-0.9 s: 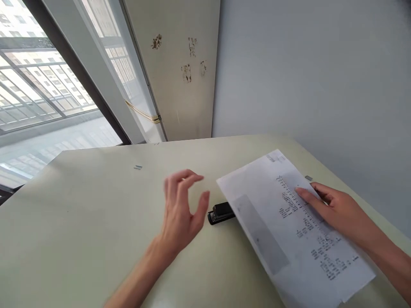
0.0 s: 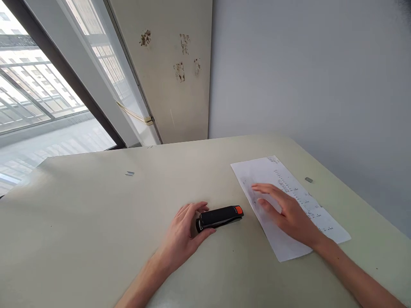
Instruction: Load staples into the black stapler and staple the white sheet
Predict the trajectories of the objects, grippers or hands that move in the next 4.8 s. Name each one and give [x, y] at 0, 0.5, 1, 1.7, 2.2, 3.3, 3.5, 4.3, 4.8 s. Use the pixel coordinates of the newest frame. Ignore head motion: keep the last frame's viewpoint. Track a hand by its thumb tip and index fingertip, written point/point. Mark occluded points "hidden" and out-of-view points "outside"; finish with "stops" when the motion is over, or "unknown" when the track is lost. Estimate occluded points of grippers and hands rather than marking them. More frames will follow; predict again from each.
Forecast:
silver strip of staples: hidden hidden hidden [191, 224] hidden [167, 225] [165, 226] [183, 246] [203, 265]
left hand: [211, 226]/[209, 209] [202, 228]/[201, 222] [183, 212]/[186, 202] [167, 201]/[182, 201] [174, 202]/[193, 202] [174, 208]/[179, 210] [177, 208]/[185, 205] [191, 223]/[200, 229] [200, 231]/[224, 231]
right hand: [261, 199]/[251, 189] [238, 201]/[225, 201] [239, 205]/[227, 204] [225, 224]/[221, 216] [224, 225]/[222, 231] [228, 223]/[227, 217] [227, 225]/[223, 216] [227, 230]/[222, 210] [216, 258]/[208, 259]

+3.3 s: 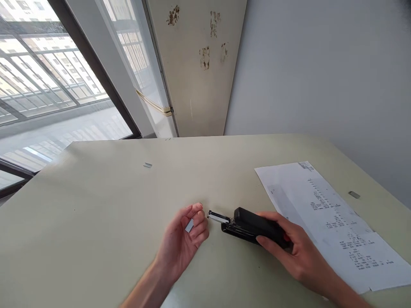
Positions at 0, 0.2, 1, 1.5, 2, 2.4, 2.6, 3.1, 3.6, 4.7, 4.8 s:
black stapler with orange button: [257, 228] [256, 227] [251, 227] [251, 225] [251, 225] [251, 225] [253, 225] [231, 217] [195, 194] [148, 170] [148, 170]
silver strip of staples: [189, 226] [187, 227] [208, 254] [233, 281] [277, 201] [280, 197] stops
left hand: [195, 207]/[200, 210] [199, 208]/[206, 204] [215, 227]/[224, 234] [225, 238]/[254, 242] [230, 237]/[257, 258] [232, 239]/[252, 260] [235, 241]/[253, 261] [228, 239]/[219, 217] [191, 201]/[179, 182] [196, 209]/[193, 212] [197, 211]/[192, 219]
right hand: [258, 233]/[253, 224] [255, 234]/[249, 223] [254, 239]/[251, 216] [242, 271]/[235, 272] [280, 206]/[279, 203] [279, 200]/[281, 197] [264, 231]/[262, 215] [257, 232]/[247, 211] [256, 234]/[246, 210] [254, 232]/[244, 230] [253, 236]/[244, 238]

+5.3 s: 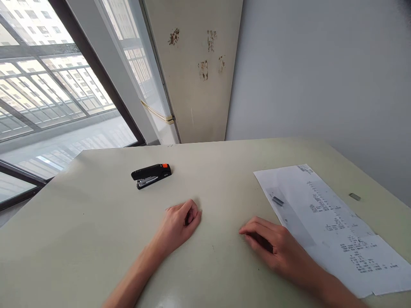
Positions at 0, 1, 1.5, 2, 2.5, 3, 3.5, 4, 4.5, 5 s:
white printed sheet: [328, 225] [328, 225] [328, 225] [328, 225] [328, 225] [328, 225] [327, 226] [300, 231] [273, 241] [250, 245]
silver strip of staples: [278, 201] [278, 201] [278, 201] [278, 201] [278, 201] [278, 201] [278, 201] [256, 209] [232, 232] [206, 237]
left hand: [199, 213]/[191, 221] [198, 213]/[191, 220] [199, 213]/[191, 220] [199, 213]/[191, 220] [198, 213]/[191, 220] [199, 213]/[191, 220] [199, 214]/[191, 220] [206, 216]/[200, 218] [246, 249]/[234, 205] [199, 254]/[196, 213]
right hand: [249, 237]/[243, 242] [250, 235]/[242, 240] [251, 235]/[242, 241] [250, 235]/[242, 241] [250, 235]/[242, 241] [252, 233]/[245, 238] [300, 192]/[293, 189] [278, 199]/[268, 193] [279, 203]/[265, 196] [275, 203]/[268, 202]

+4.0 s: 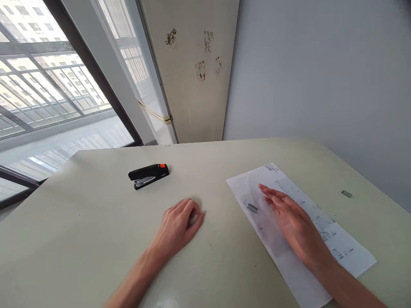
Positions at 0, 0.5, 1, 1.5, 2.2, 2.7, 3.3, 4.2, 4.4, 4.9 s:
white printed sheet: [295, 228] [271, 240] [249, 246] [221, 256] [157, 258] [154, 254] stops
silver strip of staples: [252, 208] [230, 230] [204, 237] [172, 238] [123, 235] stops
left hand: [204, 215]/[197, 217] [243, 247]/[231, 204] [197, 254]/[194, 213] [185, 247]/[170, 208] [115, 241]/[112, 213] [118, 202]/[125, 192] [121, 207]/[129, 194] stops
right hand: [274, 198]/[264, 192] [275, 201]/[261, 195] [271, 202]/[264, 201] [257, 263]/[242, 256] [257, 252]/[245, 249] [255, 249]/[243, 250] [252, 245]/[242, 248] stops

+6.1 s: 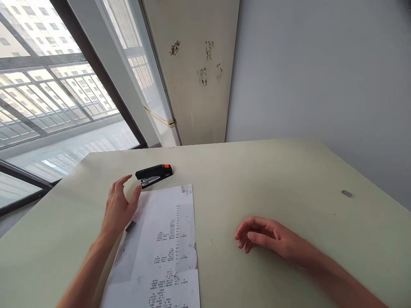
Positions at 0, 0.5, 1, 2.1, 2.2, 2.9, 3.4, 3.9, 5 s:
black stapler with orange button: [154, 175] [155, 173] [215, 203] [248, 226] [248, 226] [249, 226] [249, 228] [256, 221] [256, 222]
silver strip of staples: [130, 227] [130, 227] [130, 227] [130, 227] [130, 227] [130, 227] [130, 227] [130, 227] [139, 222]
left hand: [141, 186]/[133, 176] [156, 173]/[154, 167] [213, 204]/[214, 193] [230, 234]/[231, 228] [229, 233]/[230, 231] [226, 232]/[227, 230] [222, 231]/[225, 232] [210, 226]/[213, 227] [142, 226]/[140, 225]
right hand: [248, 234]/[240, 240] [248, 234]/[240, 240] [253, 213]/[249, 218] [263, 204]/[257, 208] [263, 204]/[257, 208] [262, 205]/[256, 210] [249, 234]/[246, 227] [257, 225]/[255, 221] [256, 227]/[253, 222]

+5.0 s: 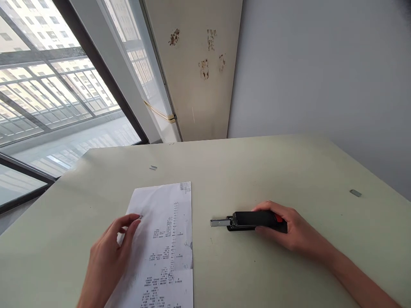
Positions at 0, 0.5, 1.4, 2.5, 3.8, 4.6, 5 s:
black stapler with orange button: [257, 221] [257, 221] [257, 220] [256, 226] [250, 245] [251, 229] [256, 220]
silver strip of staples: [137, 219] [189, 215] [217, 222] [227, 232] hidden hidden hidden
left hand: [139, 223]/[138, 222] [187, 219]/[189, 213] [215, 224]/[220, 220] [222, 234]/[224, 233] [233, 254]/[226, 249] [190, 212]/[187, 204] [171, 191]/[164, 186]
right hand: [257, 226]/[254, 221] [257, 226]/[253, 220] [257, 225]/[254, 219] [258, 231]/[253, 224] [250, 258]/[248, 243] [250, 236]/[249, 228] [253, 225]/[252, 218]

